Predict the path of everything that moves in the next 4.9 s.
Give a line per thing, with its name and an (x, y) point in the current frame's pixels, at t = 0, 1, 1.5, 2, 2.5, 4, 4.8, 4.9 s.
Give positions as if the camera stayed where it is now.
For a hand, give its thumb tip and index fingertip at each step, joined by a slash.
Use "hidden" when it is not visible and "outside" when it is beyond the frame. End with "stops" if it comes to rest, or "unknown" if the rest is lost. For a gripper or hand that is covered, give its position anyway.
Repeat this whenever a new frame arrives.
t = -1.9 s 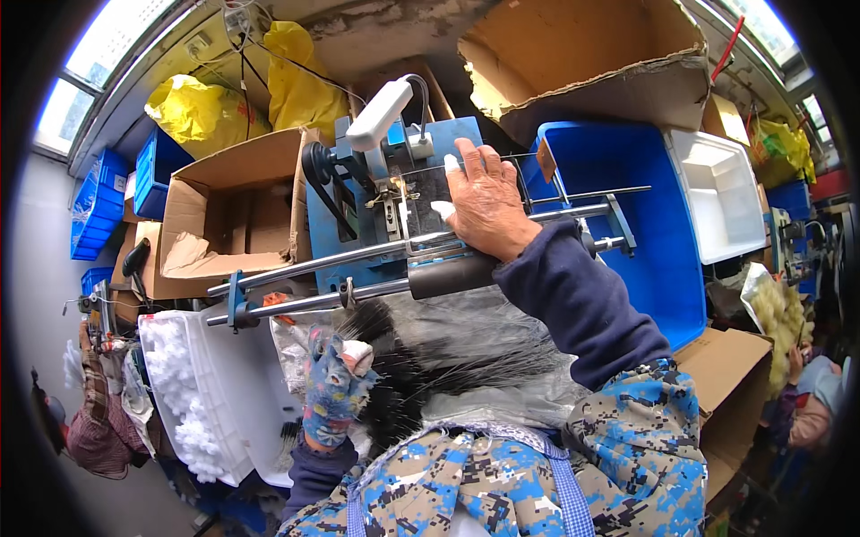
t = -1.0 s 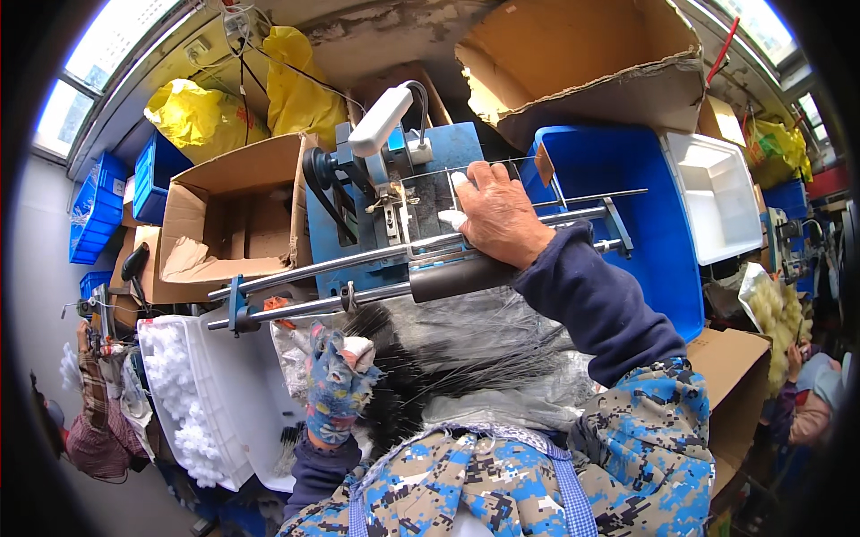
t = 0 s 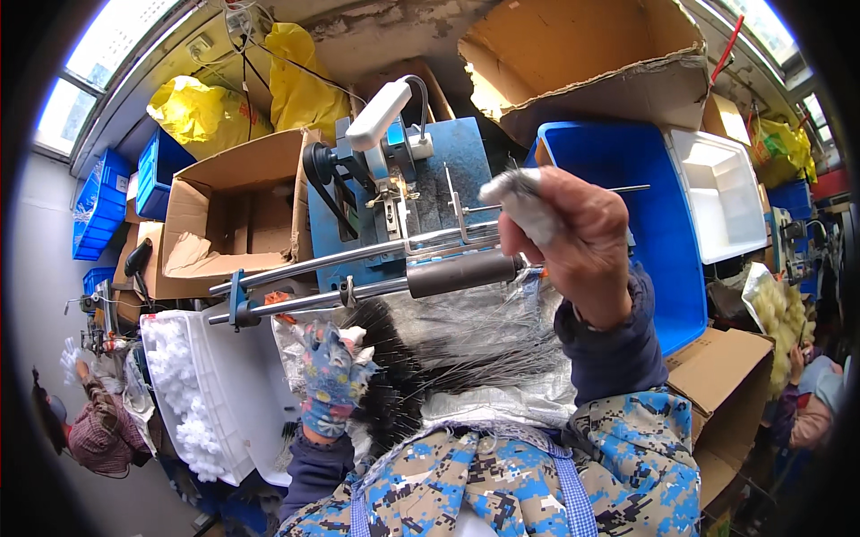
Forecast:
sliding carriage with black roller grip: (461, 274) (461, 274) (458, 274) (423, 279) (459, 274) stops
thin twisted-wire brush: (516, 185) (492, 158) (480, 160) (449, 165) (473, 163) hidden hidden hidden
thin twisted-wire brush: hidden hidden hidden hidden hidden (490, 160) (473, 159) (478, 159)
left hand: (359, 346)/(355, 333) (379, 370)/(369, 347) (386, 366)/(373, 341) (362, 361)/(354, 342) (347, 350)/(333, 329) (371, 365)/(369, 343) (382, 367)/(374, 343) (389, 365)/(383, 342)
right hand: (506, 213)/(490, 197) (428, 179)/(428, 173) (444, 219)/(461, 177) (417, 223)/(431, 175) (496, 177)/(493, 174) (419, 180)/(414, 180) (449, 213)/(457, 172) (451, 216)/(459, 174)

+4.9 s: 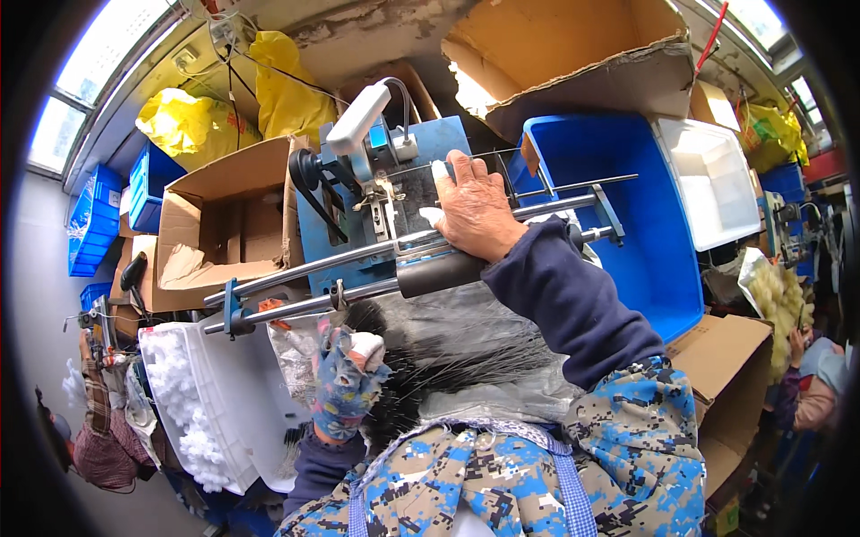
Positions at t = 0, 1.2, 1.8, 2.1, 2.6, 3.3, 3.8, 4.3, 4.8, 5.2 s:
sliding carriage with black roller grip: (445, 273) (446, 271) (446, 271) (446, 271) (446, 271) (446, 273) (399, 282) (448, 271) stops
thin twisted-wire brush: (464, 157) (455, 179) hidden hidden hidden hidden hidden hidden hidden hidden
thin twisted-wire brush: hidden hidden (477, 160) (484, 157) (478, 159) (465, 157) (428, 165) (467, 160) hidden hidden
thin twisted-wire brush: hidden hidden hidden hidden hidden hidden hidden hidden (390, 366) (492, 164)
left hand: (383, 366)/(376, 343) (330, 361)/(324, 344) (351, 354)/(331, 330) (357, 352)/(336, 325) (365, 361)/(359, 338) (382, 367)/(379, 341) (375, 372)/(365, 346) (349, 353)/(347, 337) (414, 374)/(403, 343) (348, 348)/(344, 336)
right hand: (438, 215)/(445, 173) (486, 192)/(486, 193) (478, 187)/(467, 184) (422, 176)/(422, 171) (419, 181)/(416, 176) (436, 220)/(448, 173) (398, 228)/(407, 176) (488, 168)/(486, 167) (409, 361)/(391, 342) (425, 182)/(424, 172)

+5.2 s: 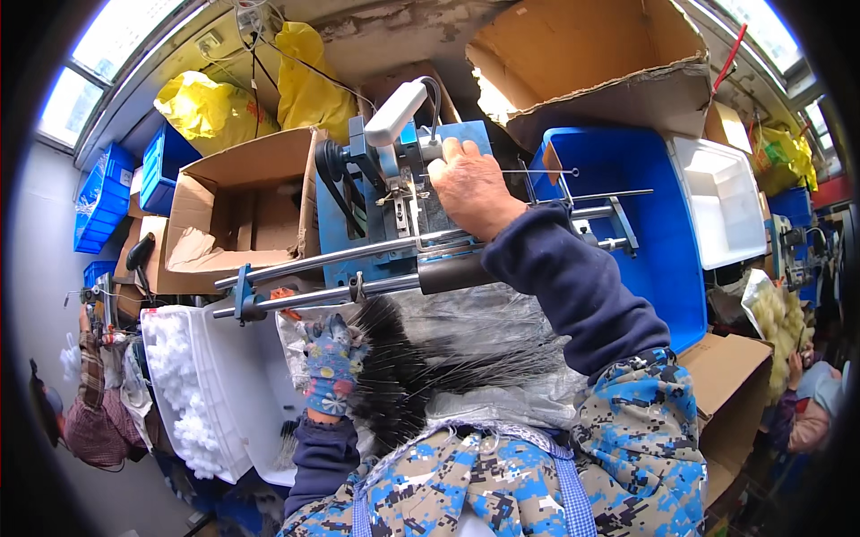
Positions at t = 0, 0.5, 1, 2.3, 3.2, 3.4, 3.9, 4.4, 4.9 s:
thin twisted-wire brush: (511, 170) (495, 164) (479, 163) (482, 177) hidden hidden hidden hidden hidden
left hand: (356, 345)/(352, 333) (356, 359)/(355, 345) (353, 368)/(355, 351) (322, 359)/(319, 353) (358, 369)/(359, 354) (356, 365)/(357, 349) (371, 367)/(369, 352) (380, 369)/(375, 355) (357, 374)/(359, 364)
right hand: (445, 184)/(444, 174) (435, 184)/(432, 178) (456, 201)/(464, 168) (506, 188)/(501, 189) (445, 180)/(442, 175) (439, 181)/(437, 175) (438, 177)/(435, 173) (441, 179)/(436, 173) (430, 178)/(430, 175)

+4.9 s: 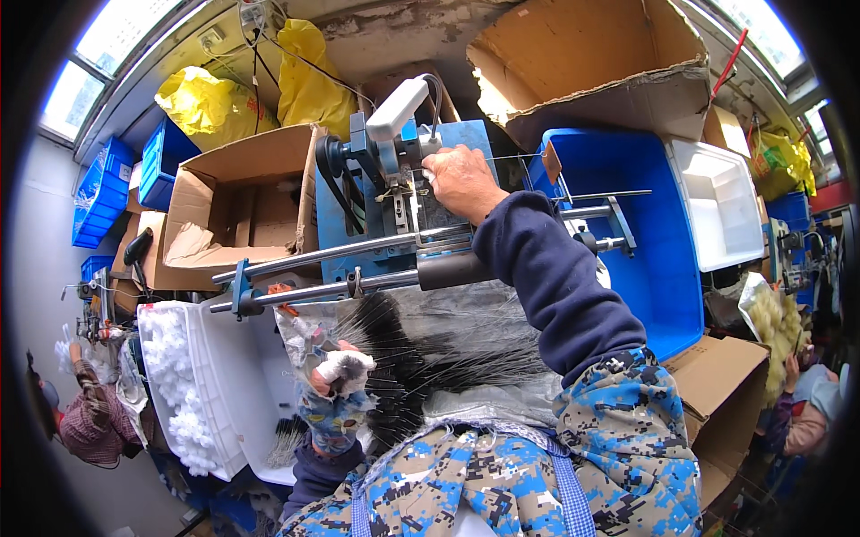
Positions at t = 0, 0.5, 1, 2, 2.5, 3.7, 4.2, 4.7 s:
sliding carriage with black roller grip: (458, 270) (463, 270) (414, 277) (455, 271) (455, 271) (455, 271) (458, 271) (447, 272)
thin twisted-wire brush: (492, 158) (480, 160) (443, 165) hidden hidden hidden hidden hidden
thin twisted-wire brush: hidden hidden hidden (454, 304) (501, 159) (501, 158) (476, 160) (467, 163)
left hand: (354, 369)/(356, 359) (350, 367)/(346, 355) (359, 354)/(349, 343) (402, 369)/(393, 352) (358, 365)/(359, 343) (390, 379)/(390, 349) (394, 372)/(394, 349) (375, 366)/(373, 347)
right hand: (431, 175)/(431, 172) (450, 212)/(466, 172) (406, 218)/(424, 174) (493, 276)/(456, 280) (440, 176)/(439, 171) (439, 174)/(438, 165) (442, 213)/(457, 173) (436, 216)/(451, 175)

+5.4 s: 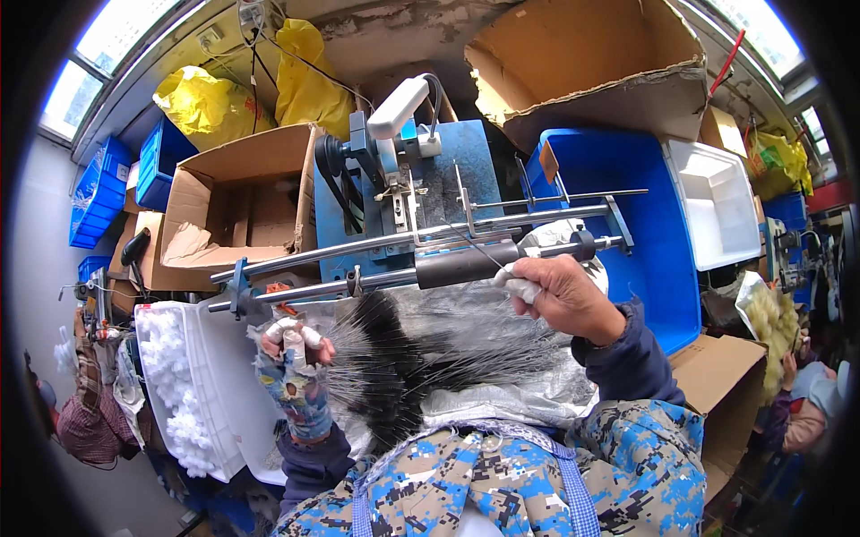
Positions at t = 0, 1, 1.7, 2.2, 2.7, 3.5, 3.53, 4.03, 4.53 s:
thin twisted-wire brush: (486, 255) (485, 327) (532, 322) (532, 330) (556, 312) (555, 314) (560, 315) (554, 315) (539, 313)
small metal pliers: hidden (605, 264) (561, 255) (634, 271) (607, 222) (578, 214) (577, 215) (565, 210) (553, 209)
left hand: (293, 333)/(297, 321) (496, 300)/(495, 292) (540, 249)/(546, 250) (542, 234)/(561, 236) (554, 232)/(576, 249) (555, 250)/(572, 251) (564, 259)/(575, 252) (557, 255)/(568, 252) (533, 235)/(559, 250)
right hand: (515, 285)/(501, 284) (485, 330)/(466, 323) (560, 250)/(544, 243) (633, 266)/(626, 260) (608, 229)/(606, 224) (592, 223)/(574, 235) (591, 223)/(574, 236) (587, 221)/(570, 233) (582, 223)/(568, 232)

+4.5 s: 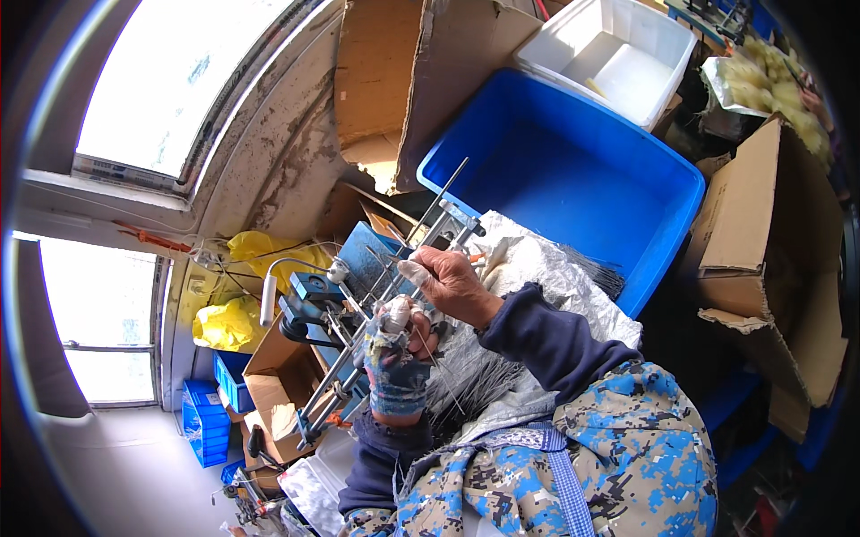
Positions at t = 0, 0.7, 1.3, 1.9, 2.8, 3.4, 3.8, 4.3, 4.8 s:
thin twisted-wire brush: (427, 349) (374, 401) hidden hidden hidden hidden hidden hidden hidden
thin twisted-wire brush: hidden hidden hidden (346, 296) (374, 249) (376, 247) (373, 250) (373, 249) (359, 266)
small metal pliers: (403, 262) (495, 258) (495, 258) hidden hidden hidden hidden hidden hidden
left hand: (374, 308)/(404, 298) (374, 394)/(373, 390) (358, 437)/(366, 432) (396, 421)/(389, 413) (404, 427)/(390, 411) (376, 418)/(368, 407) (404, 399)/(382, 375) (386, 409)/(371, 392) (373, 426)/(362, 419)
right hand: (402, 267)/(411, 274) (446, 367)/(444, 343) (418, 409)/(400, 393) (356, 300)/(346, 298) (355, 290)/(354, 287) (358, 287)/(359, 282) (355, 290)/(355, 286) (359, 289)/(356, 279) (370, 312)/(359, 280)

